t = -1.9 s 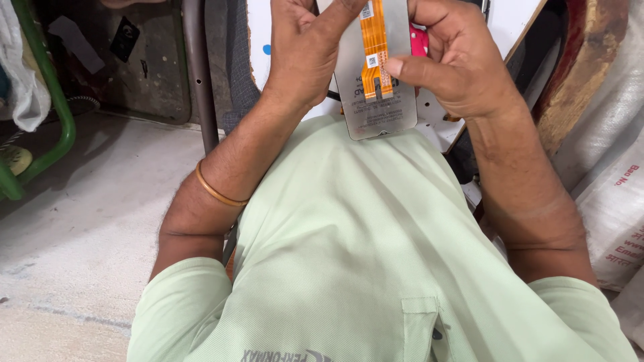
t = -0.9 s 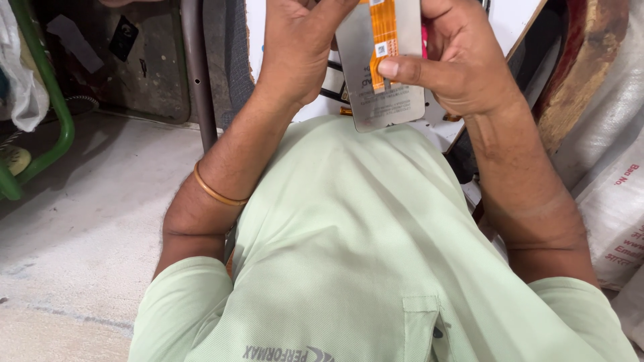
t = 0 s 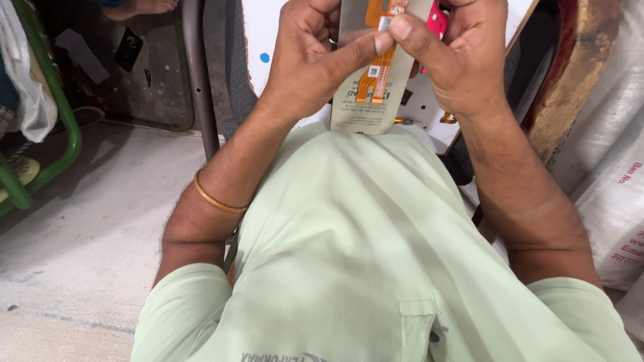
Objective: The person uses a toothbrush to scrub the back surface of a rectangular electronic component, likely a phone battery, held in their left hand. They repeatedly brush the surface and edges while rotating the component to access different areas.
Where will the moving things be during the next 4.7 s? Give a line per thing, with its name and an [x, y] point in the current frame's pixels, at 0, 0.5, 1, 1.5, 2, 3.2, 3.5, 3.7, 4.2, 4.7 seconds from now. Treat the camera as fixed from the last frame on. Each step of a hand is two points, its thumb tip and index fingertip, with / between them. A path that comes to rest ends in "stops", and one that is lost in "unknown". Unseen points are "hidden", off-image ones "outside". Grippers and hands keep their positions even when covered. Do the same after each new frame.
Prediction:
phone display panel with orange flex cable: [373, 50] [385, 44] [385, 45] [382, 48] [395, 50] [394, 55] [393, 53] [390, 53] [381, 52] [385, 44]
left hand: [386, 39]/[383, 15] [376, 32]/[382, 3] [375, 23]/[372, 11] [381, 31]/[378, 5] [393, 43]/[390, 13] [398, 46]/[392, 20] [398, 53]/[395, 17] [394, 45]/[393, 15] [388, 33]/[382, 15] [385, 31]/[387, 18]
right hand: [400, 28]/[400, 17] [411, 14]/[408, 4] [410, 16]/[403, 8] [406, 21]/[402, 15] [417, 7]/outside [419, 5]/outside outside outside [406, 18]/[411, 1] [413, 16]/outside

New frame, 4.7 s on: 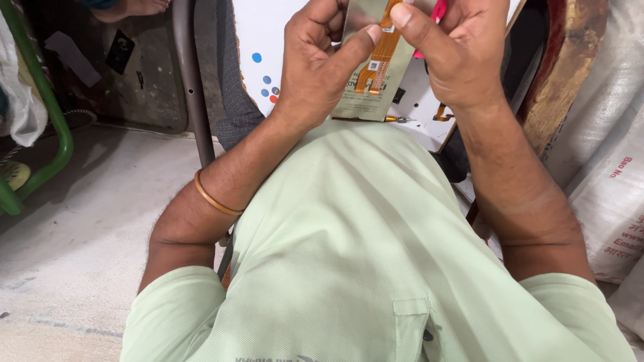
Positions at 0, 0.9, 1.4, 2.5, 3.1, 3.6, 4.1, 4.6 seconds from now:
phone display panel with orange flex cable: [374, 44] [371, 43] [373, 43] [389, 40] [387, 43] [380, 47] [376, 47] [372, 49]
left hand: [374, 32]/[375, 18] [369, 30]/[375, 12] [369, 35]/[374, 20] [379, 37]/outside [372, 26]/[369, 0] [358, 18]/[357, 10] [355, 17]/[352, 10] [371, 21]/[344, 29]
right hand: [401, 16]/outside [390, 18]/outside [394, 15]/outside [416, 6]/outside [381, 33]/outside [394, 32]/outside [393, 32]/outside [389, 34]/[388, 7]

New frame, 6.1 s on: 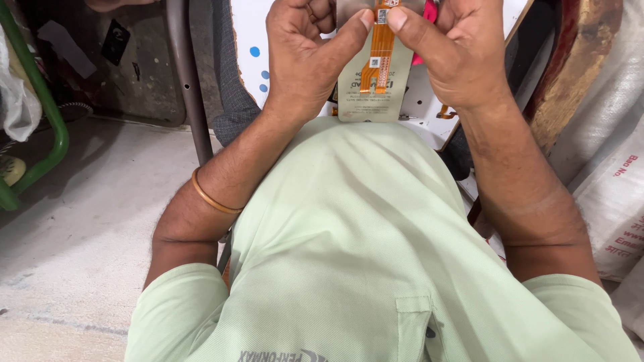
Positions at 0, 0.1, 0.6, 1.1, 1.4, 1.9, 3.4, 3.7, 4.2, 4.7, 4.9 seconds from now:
left hand: [364, 18]/[352, 16] [363, 17]/[352, 16] [370, 28]/[348, 20] [372, 30]/[364, 7] [377, 26]/outside [373, 27]/outside [373, 26]/[370, 10] [375, 23]/[373, 21] [375, 23]/[371, 11] [375, 26]/[373, 17] [377, 25]/[377, 23]
right hand: [396, 15]/[397, 1] [396, 18]/[397, 3] [396, 17]/[401, 1] [400, 8]/outside [399, 1]/outside outside [401, 6]/[400, 9] [397, 12]/[398, 15] [401, 14]/[401, 10] [406, 10]/[407, 7] [403, 10]/[406, 6]

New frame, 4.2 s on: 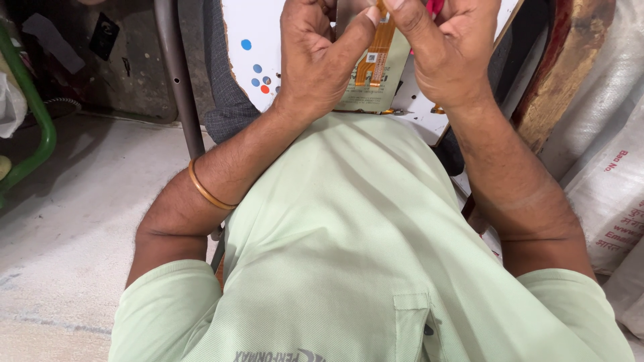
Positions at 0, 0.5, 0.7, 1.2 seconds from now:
left hand: [370, 15]/[366, 2] [370, 18]/[368, 8] [372, 18]/[372, 15] [370, 18]/[375, 16]

